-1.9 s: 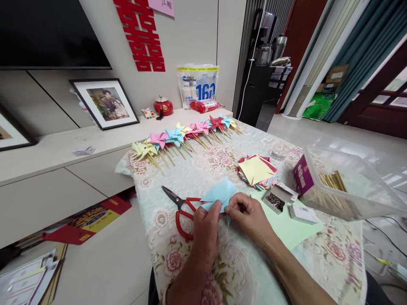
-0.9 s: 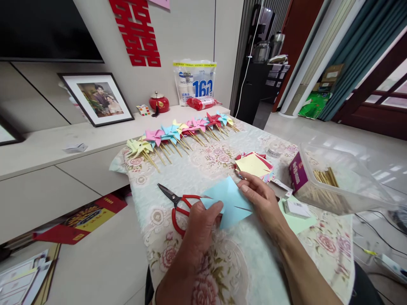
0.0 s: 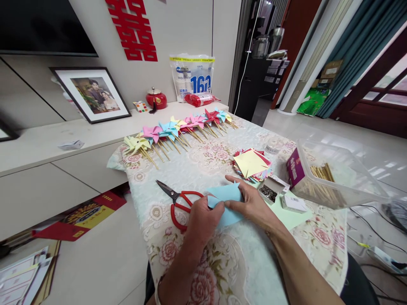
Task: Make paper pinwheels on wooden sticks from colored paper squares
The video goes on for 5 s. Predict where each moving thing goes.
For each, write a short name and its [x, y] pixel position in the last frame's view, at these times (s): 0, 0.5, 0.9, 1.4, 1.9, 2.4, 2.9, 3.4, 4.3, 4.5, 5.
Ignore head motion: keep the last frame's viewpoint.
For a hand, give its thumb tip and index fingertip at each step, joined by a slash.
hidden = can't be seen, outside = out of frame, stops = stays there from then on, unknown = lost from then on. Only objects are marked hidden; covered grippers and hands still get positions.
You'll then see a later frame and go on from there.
light blue paper pinwheel square: [225, 202] [228, 198] [227, 198] [226, 199] [226, 198] [224, 199] [218, 195] [212, 194] [215, 193] stops
left hand: [224, 203]/[221, 208] [229, 199]/[230, 194] [226, 198]/[227, 194] [225, 200]/[225, 197] [227, 200]/[226, 193] [226, 198]/[225, 193] [217, 194]/[217, 189] [214, 192]/[212, 187] [219, 196]/[218, 194] stops
right hand: [226, 202]/[225, 177] [229, 197]/[228, 175] [229, 192]/[228, 175] [226, 198]/[228, 174] [227, 196]/[229, 174] [226, 198]/[227, 175] [238, 189]/[237, 187] [226, 202]/[217, 205] [218, 207]/[226, 207] [220, 205]/[227, 207] [221, 203]/[228, 206]

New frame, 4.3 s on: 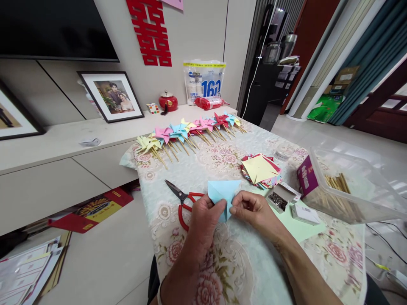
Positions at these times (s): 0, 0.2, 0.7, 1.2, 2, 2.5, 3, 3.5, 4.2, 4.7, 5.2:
light blue paper pinwheel square: [224, 197] [224, 197] [225, 197] [225, 197] [233, 207] [236, 207] [236, 207] [241, 198] [239, 195] [228, 200] [224, 199]
left hand: [228, 199]/[226, 198] [228, 200]/[227, 199] [230, 201]/[227, 199] [230, 201]/[227, 202] [233, 209]/[234, 209] [230, 213]/[230, 213] [230, 212]/[230, 211] [229, 183]/[235, 195] [240, 197]/[237, 196] [227, 198]/[223, 200] [226, 197]/[221, 199]
right hand: [227, 211]/[235, 212] [228, 209]/[236, 211] [230, 207]/[237, 210] [230, 208]/[237, 211] [246, 193]/[240, 176] [238, 213]/[230, 183] [239, 211]/[231, 182] [245, 201]/[241, 177] [240, 197]/[239, 177] [249, 191]/[245, 184] [237, 206]/[230, 207]

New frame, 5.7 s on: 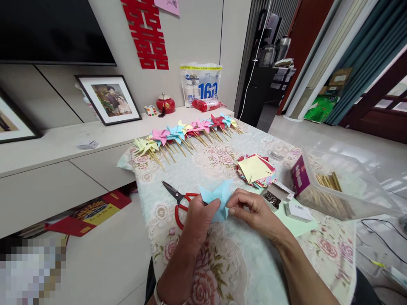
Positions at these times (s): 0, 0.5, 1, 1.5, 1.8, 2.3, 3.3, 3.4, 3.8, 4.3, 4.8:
light blue paper pinwheel square: [218, 199] [219, 202] [221, 202] [221, 202] [222, 202] [222, 202] [224, 212] [225, 213] [228, 212] [232, 202] [234, 195]
left hand: [222, 200]/[217, 203] [222, 201]/[220, 202] [223, 202]/[219, 204] [223, 202]/[221, 202] [224, 202]/[221, 204] [224, 202]/[221, 204] [221, 216]/[218, 217] [223, 217]/[220, 217] [222, 215]/[223, 216] [231, 196]/[227, 201] [239, 198]/[236, 195]
right hand: [228, 209]/[229, 214] [230, 206]/[232, 210] [231, 206]/[232, 210] [231, 206]/[234, 210] [231, 206]/[234, 210] [230, 206]/[233, 210] [230, 210]/[225, 179] [228, 213]/[223, 182] [230, 213]/[223, 184] [235, 205]/[230, 177] [237, 196]/[237, 174]

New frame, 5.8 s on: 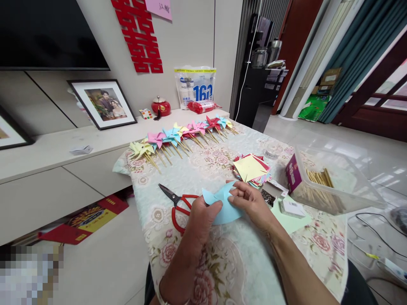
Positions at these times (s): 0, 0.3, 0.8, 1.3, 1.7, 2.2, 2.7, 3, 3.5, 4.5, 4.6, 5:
light blue paper pinwheel square: [224, 202] [220, 202] [215, 198] [215, 198] [215, 199] [215, 199] [213, 199] [213, 200] [215, 200] [218, 203] stops
left hand: [224, 202]/[224, 203] [220, 200]/[219, 201] [215, 196]/[212, 197] [214, 197]/[211, 200] [215, 197]/[210, 200] [217, 198]/[216, 199] [215, 199]/[215, 200] [216, 199]/[215, 201] [219, 202]/[218, 203] [223, 205]/[218, 208] stops
right hand: [227, 198]/[225, 185] [228, 197]/[228, 183] [227, 203]/[222, 198] [227, 204]/[221, 198] [228, 206]/[221, 197] [228, 210]/[221, 201] [228, 209]/[222, 208] [227, 207]/[225, 212] [224, 206]/[224, 211] [227, 207]/[228, 211] stops

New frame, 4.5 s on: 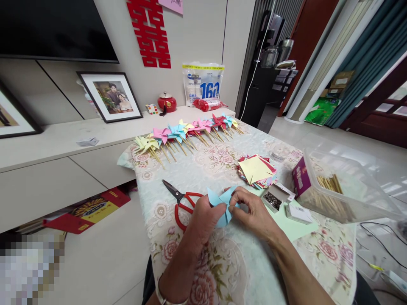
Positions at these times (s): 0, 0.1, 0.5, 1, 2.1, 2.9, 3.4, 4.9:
light blue paper pinwheel square: [223, 203] [223, 203] [224, 206] [225, 206] hidden [229, 203] [229, 203] [219, 193]
right hand: [232, 207]/[233, 211] [232, 207]/[233, 211] [235, 209]/[234, 212] [237, 209]/[235, 212] [287, 175]/[282, 178] [274, 194]/[272, 199] [274, 194]/[271, 200] [243, 190]/[243, 195]

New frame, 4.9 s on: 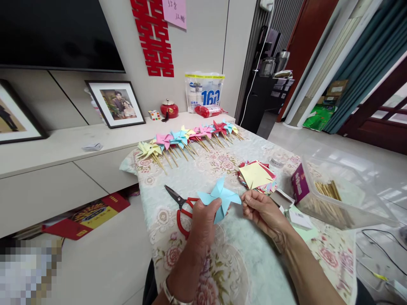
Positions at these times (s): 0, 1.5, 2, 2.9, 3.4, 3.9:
light blue paper pinwheel square: [221, 198] [228, 203] [229, 205] [230, 205] stops
small metal pin: [243, 200] [237, 208] [235, 207] [236, 207] [235, 206] hidden
left hand: [223, 199]/[222, 200] [231, 204]/[226, 208] [234, 207]/[230, 211] stops
right hand: [244, 195]/[244, 200] [238, 205]/[238, 211] [236, 206]/[237, 213] [237, 206]/[238, 212] [237, 206]/[238, 204] [237, 205]/[239, 184]

